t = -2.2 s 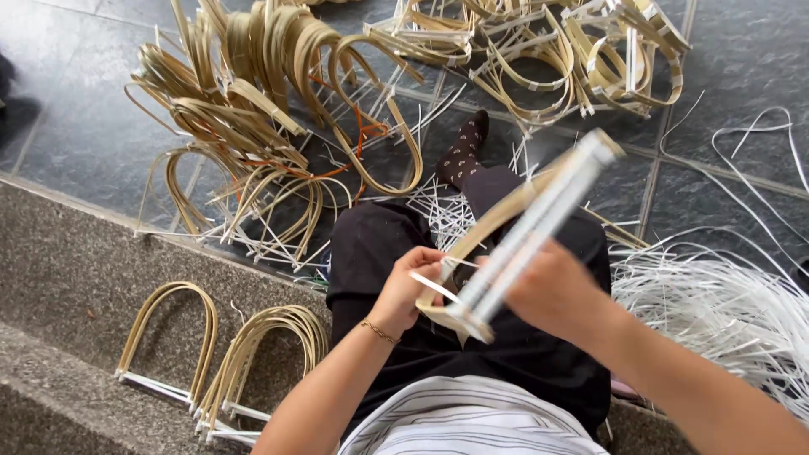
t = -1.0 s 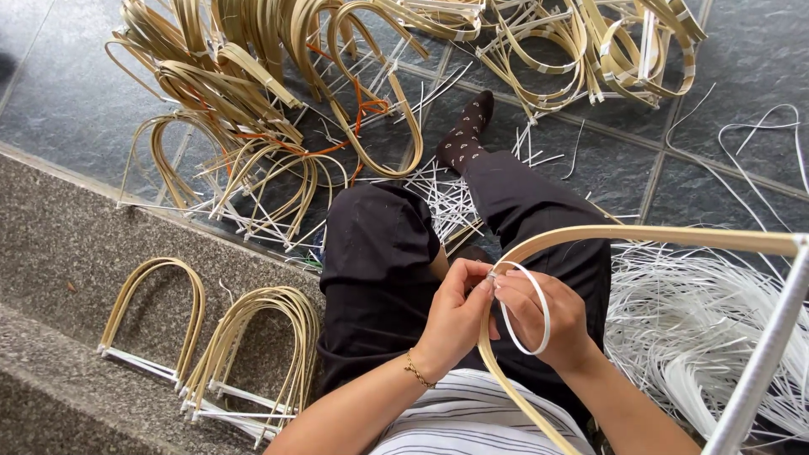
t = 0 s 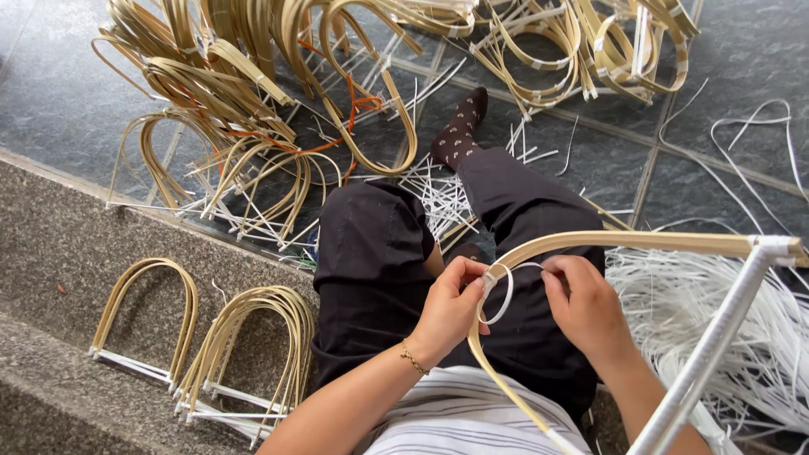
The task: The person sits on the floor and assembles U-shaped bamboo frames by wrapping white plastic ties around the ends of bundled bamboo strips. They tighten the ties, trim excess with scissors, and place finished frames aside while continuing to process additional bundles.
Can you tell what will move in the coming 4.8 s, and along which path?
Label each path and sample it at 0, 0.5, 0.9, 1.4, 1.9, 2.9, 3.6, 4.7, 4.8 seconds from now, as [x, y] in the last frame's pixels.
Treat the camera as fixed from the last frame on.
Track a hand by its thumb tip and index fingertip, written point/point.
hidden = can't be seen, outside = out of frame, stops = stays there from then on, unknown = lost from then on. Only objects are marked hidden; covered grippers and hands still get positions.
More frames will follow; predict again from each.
U-shaped bamboo frame with white crossbars: [613, 322] [616, 336] [609, 324] [615, 331] [555, 241] [510, 267] [426, 247] [425, 224] [417, 227]
white plastic tie: [508, 281] [509, 288] [567, 265] [510, 269] [490, 276] [545, 284] [556, 260] [572, 296] [572, 291]
left hand: [485, 277]/[491, 276] [488, 282]/[494, 282] [486, 275]/[489, 276] [488, 273]/[490, 273] [480, 280]/[486, 276] [493, 278]/[495, 276] [496, 285]/[507, 276] stops
right hand: [542, 273]/[549, 265] [526, 286]/[520, 270] [582, 275]/[564, 270] [502, 300]/[496, 284] [543, 294]/[540, 269] [534, 262]/[537, 259] [548, 286]/[531, 282] outside outside

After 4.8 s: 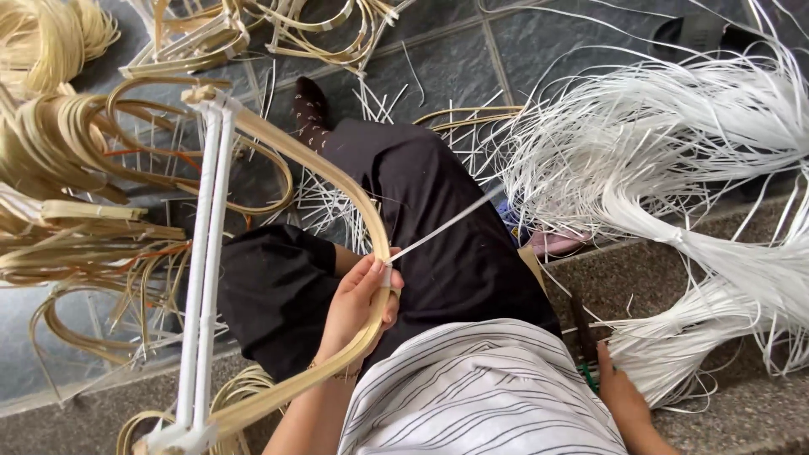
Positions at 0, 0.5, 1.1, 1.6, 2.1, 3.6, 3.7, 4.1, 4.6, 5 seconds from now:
U-shaped bamboo frame with white crossbars: [278, 265] [270, 266] [218, 276] [276, 231] [309, 197] [349, 278] [347, 278] [346, 287] [323, 299] [355, 294]
white plastic tie: [442, 227] [424, 232] [390, 232] [257, 134] stops
green-handled scissors: [585, 350] [602, 330] [471, 291] [549, 282] [564, 327] stops
long white plastic tie: hidden hidden hidden hidden hidden hidden hidden [397, 259] [385, 322] [300, 234]
left hand: [377, 260]/[398, 251] [361, 269]/[378, 246] [321, 278]/[348, 258] [324, 281]/[315, 248] [281, 280]/[281, 284] [306, 283]/[299, 265] [327, 298]/[290, 256] [332, 311]/[323, 293] [321, 308]/[313, 281] [337, 324]/[319, 299]
right hand: [597, 373]/[602, 336] [571, 341]/[584, 287] [478, 331]/[469, 271] [535, 308]/[549, 266] [587, 254]/[589, 252] unknown

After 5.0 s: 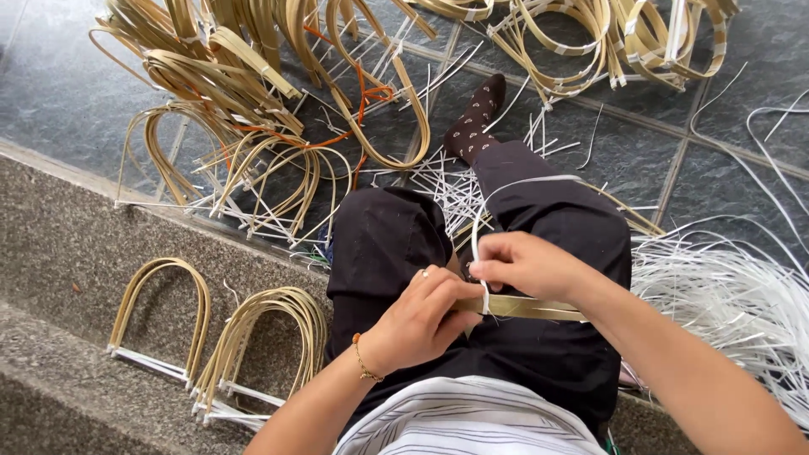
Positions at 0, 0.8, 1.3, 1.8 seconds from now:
U-shaped bamboo frame with white crossbars: [516, 307] [504, 302] stops
long white plastic tie: [480, 217] [526, 253] [474, 289] [556, 216]
right hand: [476, 266]/[489, 274] [476, 350]/[483, 338] [472, 263]/[479, 284] [492, 324]/[486, 323]

